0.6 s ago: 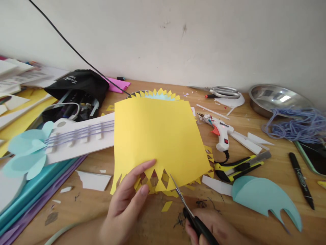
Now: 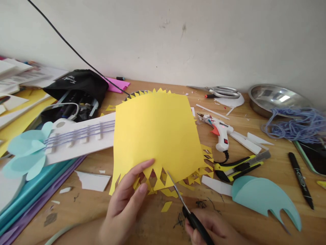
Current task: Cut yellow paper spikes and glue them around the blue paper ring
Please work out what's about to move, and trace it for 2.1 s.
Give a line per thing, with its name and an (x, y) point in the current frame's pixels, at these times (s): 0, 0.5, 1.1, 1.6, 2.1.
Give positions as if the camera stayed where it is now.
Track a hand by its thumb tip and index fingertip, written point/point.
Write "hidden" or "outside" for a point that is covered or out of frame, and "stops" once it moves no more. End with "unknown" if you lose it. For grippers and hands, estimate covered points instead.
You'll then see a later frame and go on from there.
yellow paper sheet: (155, 137) (140, 139) (133, 144) (135, 141) (136, 142)
black-handled scissors: (186, 208) (192, 204) (193, 204) stops
left hand: (142, 180)/(145, 163) (153, 208)/(149, 168) (159, 220)/(155, 178) (156, 214)/(151, 173) (155, 208)/(149, 168)
right hand: (190, 232)/(195, 243) (198, 229)/(193, 237) (198, 222)/(189, 235) (203, 227)/(192, 239) (209, 229)/(195, 240)

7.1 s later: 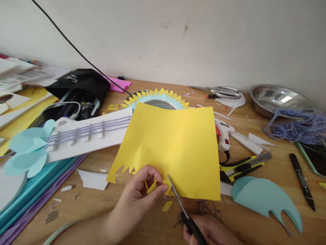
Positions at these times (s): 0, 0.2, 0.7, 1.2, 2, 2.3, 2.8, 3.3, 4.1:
yellow paper sheet: (171, 148) (170, 148) (167, 148) (167, 149) (163, 142) (164, 144) (165, 147) (168, 153) (173, 152)
black-handled scissors: (185, 214) (185, 215) (185, 214) (184, 215) (185, 212) (189, 209) (197, 206) (222, 203) (217, 199)
small yellow paper diamond: hidden hidden hidden hidden (166, 177) (166, 178) (169, 184) (181, 192) (189, 205)
left hand: (167, 185)/(159, 185) (168, 184)/(159, 184) (172, 184)/(159, 183) (170, 187)/(162, 180) (167, 175)/(161, 173) (166, 177)/(160, 176) (157, 190)/(163, 185) (169, 204)/(179, 189) (174, 218)/(180, 183)
right hand: (184, 242)/outside (186, 237)/outside (184, 238)/outside (184, 234)/outside (184, 237)/outside (194, 231)/(197, 242) (208, 221)/(194, 240) (191, 206)/(205, 207) (187, 202)/(204, 202)

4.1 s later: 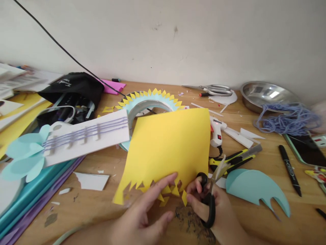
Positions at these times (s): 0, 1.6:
yellow paper sheet: (168, 150) (159, 136)
black-handled scissors: (210, 191) (187, 204)
small yellow paper diamond: (184, 198) (174, 204)
left hand: (170, 211)/(175, 178) (151, 191)/(153, 167)
right hand: (182, 195)/(199, 195) (182, 218)/(188, 243)

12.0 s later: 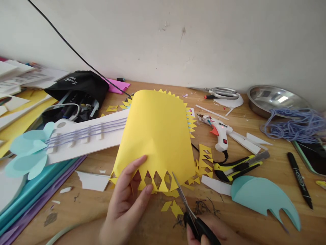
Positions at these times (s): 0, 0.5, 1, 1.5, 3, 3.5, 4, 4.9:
yellow paper sheet: (157, 136) (155, 136) (152, 130) (149, 132) (144, 143) (146, 145) (145, 145) (143, 149)
black-handled scissors: (189, 210) (189, 209) (199, 202) (200, 200) hidden (201, 195) (201, 190) (199, 192)
left hand: (150, 180)/(144, 159) (149, 183)/(143, 159) (162, 214)/(155, 170) (162, 216)/(160, 176) (156, 200)/(150, 167) (158, 199)/(155, 164) (160, 200)/(159, 165) unknown
right hand: (197, 238)/outside (199, 241)/outside (208, 217)/(200, 235) (210, 214)/(200, 236) unknown

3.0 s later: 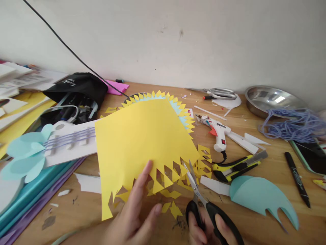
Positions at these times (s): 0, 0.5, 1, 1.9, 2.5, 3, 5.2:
yellow paper sheet: (143, 144) (144, 146) (144, 146) (141, 151) (140, 153) (136, 151) (122, 153)
black-handled scissors: hidden (200, 196) (200, 191) (198, 192) (194, 203) (194, 203) (196, 208)
left hand: (154, 201)/(149, 168) (156, 200)/(153, 165) (159, 201)/(158, 166) unknown

